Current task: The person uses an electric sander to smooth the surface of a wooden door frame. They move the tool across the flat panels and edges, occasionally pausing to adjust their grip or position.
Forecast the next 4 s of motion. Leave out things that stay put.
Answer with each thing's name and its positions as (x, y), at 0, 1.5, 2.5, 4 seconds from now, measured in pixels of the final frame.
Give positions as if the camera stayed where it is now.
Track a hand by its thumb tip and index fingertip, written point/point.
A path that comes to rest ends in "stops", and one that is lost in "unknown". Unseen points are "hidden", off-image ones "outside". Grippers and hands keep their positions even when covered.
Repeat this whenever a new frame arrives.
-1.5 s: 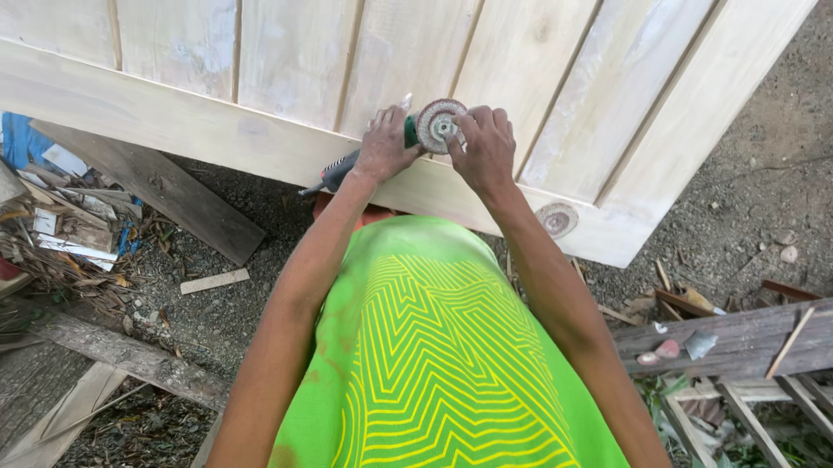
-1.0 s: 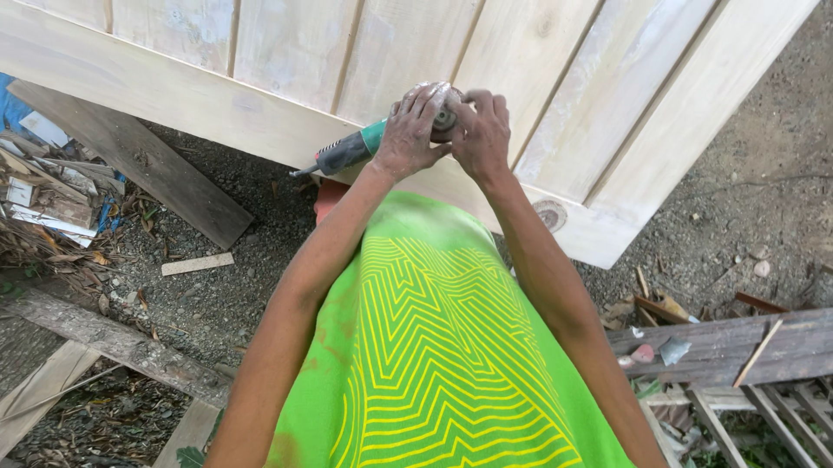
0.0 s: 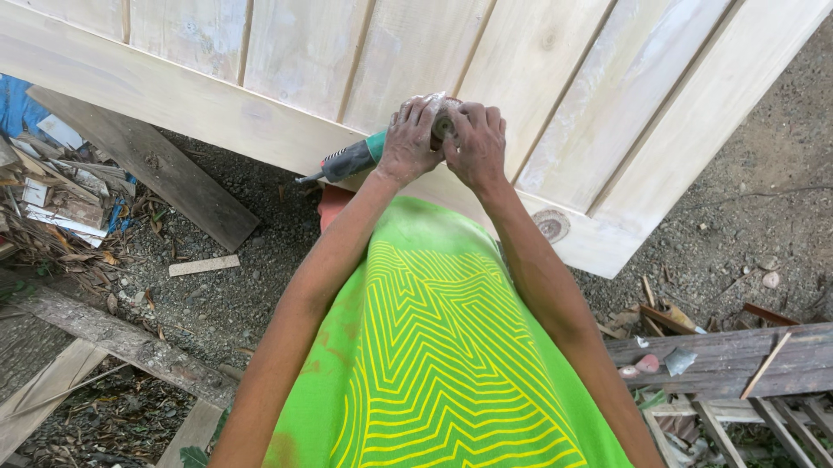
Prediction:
green angle grinder sander: (377, 146) (414, 146) (404, 153) (386, 141)
worn brown sanding disc: (549, 226) (549, 226) (556, 238) (448, 121)
left hand: (450, 148)/(439, 96) (437, 123)/(445, 94) (445, 130)/(443, 104) (441, 120)/(438, 91)
right hand: (449, 138)/(448, 115) (452, 128)/(468, 109) (550, 238)/(575, 237) (455, 120)/(465, 107)

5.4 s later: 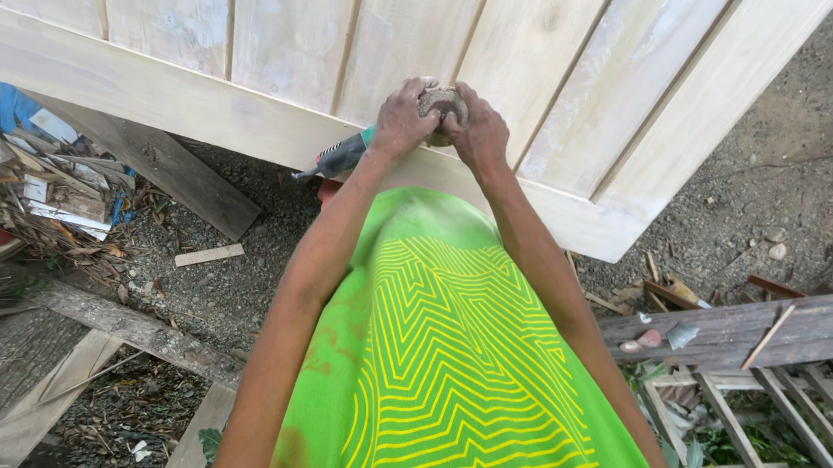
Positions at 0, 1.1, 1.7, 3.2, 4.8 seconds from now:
green angle grinder sander: (370, 139) (369, 139) (379, 132) (386, 146) hidden
worn brown sanding disc: (442, 112) (435, 114) (420, 118) (428, 143) hidden
left hand: (436, 113)/(430, 84) (433, 118)/(418, 96) (417, 149)/(405, 90) (429, 161)/(434, 110) unknown
right hand: (449, 119)/(461, 85) (467, 133)/(465, 126) (440, 117)/(435, 108) (448, 146)/(465, 122) unknown

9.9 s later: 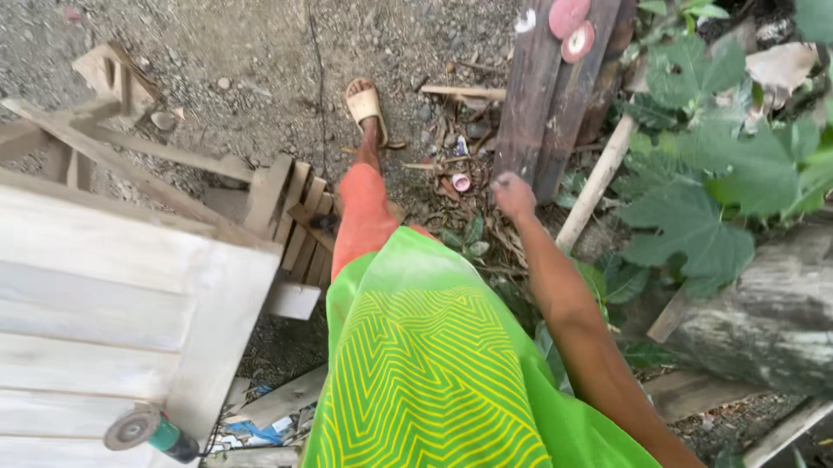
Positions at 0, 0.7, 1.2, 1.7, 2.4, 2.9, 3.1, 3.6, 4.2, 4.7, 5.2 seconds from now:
left hand: (329, 278)/(327, 285) (243, 8)/(234, 4) outside unknown
right hand: (490, 183)/(496, 180) outside outside outside unknown

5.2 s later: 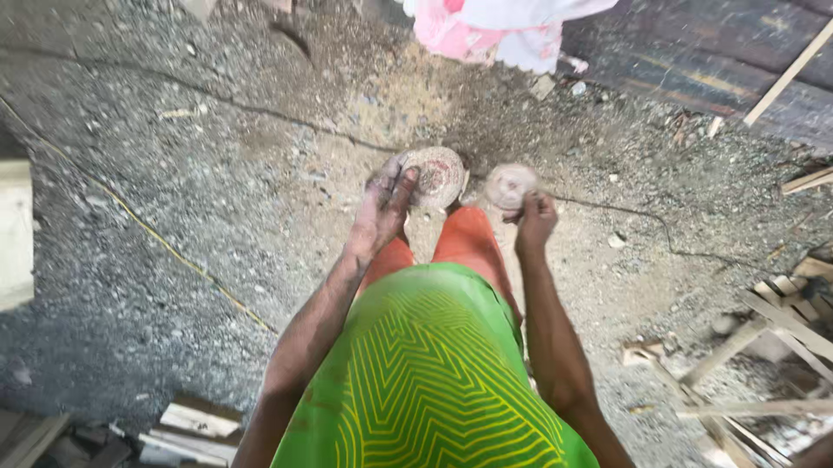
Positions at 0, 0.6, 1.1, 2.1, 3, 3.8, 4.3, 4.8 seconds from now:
worn sanding disc with reddish ring: (435, 177) (540, 209) (637, 318) outside outside outside outside outside
pale round sanding disc: (512, 187) hidden hidden outside stops
left hand: (415, 174)/(420, 164) (526, 190)/(525, 188) (639, 302)/(652, 291) outside outside outside outside outside
right hand: (534, 189)/(529, 198) (570, 209)/(561, 200) (641, 336)/(648, 315) outside outside outside outside outside

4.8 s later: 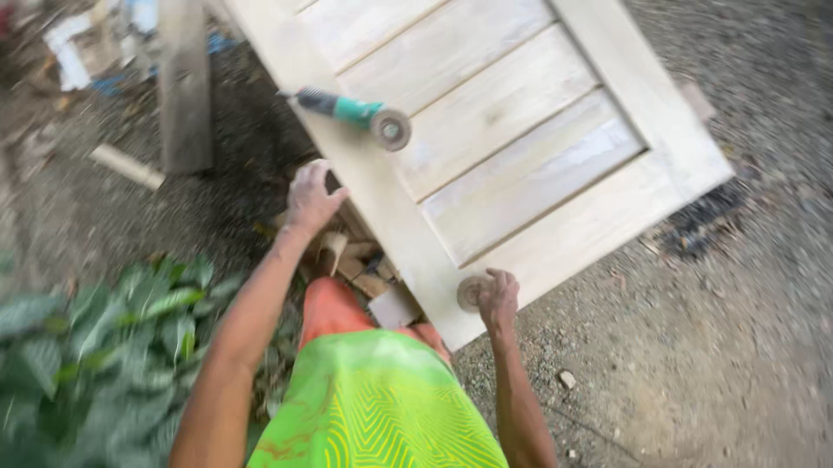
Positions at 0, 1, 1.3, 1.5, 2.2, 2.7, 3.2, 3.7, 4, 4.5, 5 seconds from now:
green angle grinder sander: (351, 112) (380, 318) (479, 422) (524, 448) (513, 370) (497, 353) (496, 346) (496, 343) (496, 336) (489, 332) (489, 327)
worn brown sanding disc: (391, 129) (426, 272) (539, 394) (585, 426) (513, 318) (480, 305) (474, 300) (472, 307) (469, 305) (462, 304) (463, 300)
left hand: (348, 196)/(331, 170) (372, 349)/(382, 321) (428, 447)/(434, 402) outside/(471, 427) (465, 344)/(474, 314) (450, 333)/(460, 305) stops
right hand: (487, 291)/(494, 276) (420, 314)/(406, 296) (519, 429)/(501, 390) outside/(532, 425) (499, 363)/(520, 349) (482, 352)/(517, 334) (484, 351)/(517, 337) (488, 362)/(529, 335) (488, 358)/(530, 329) (488, 355)/(523, 321) (489, 350)/(524, 322)

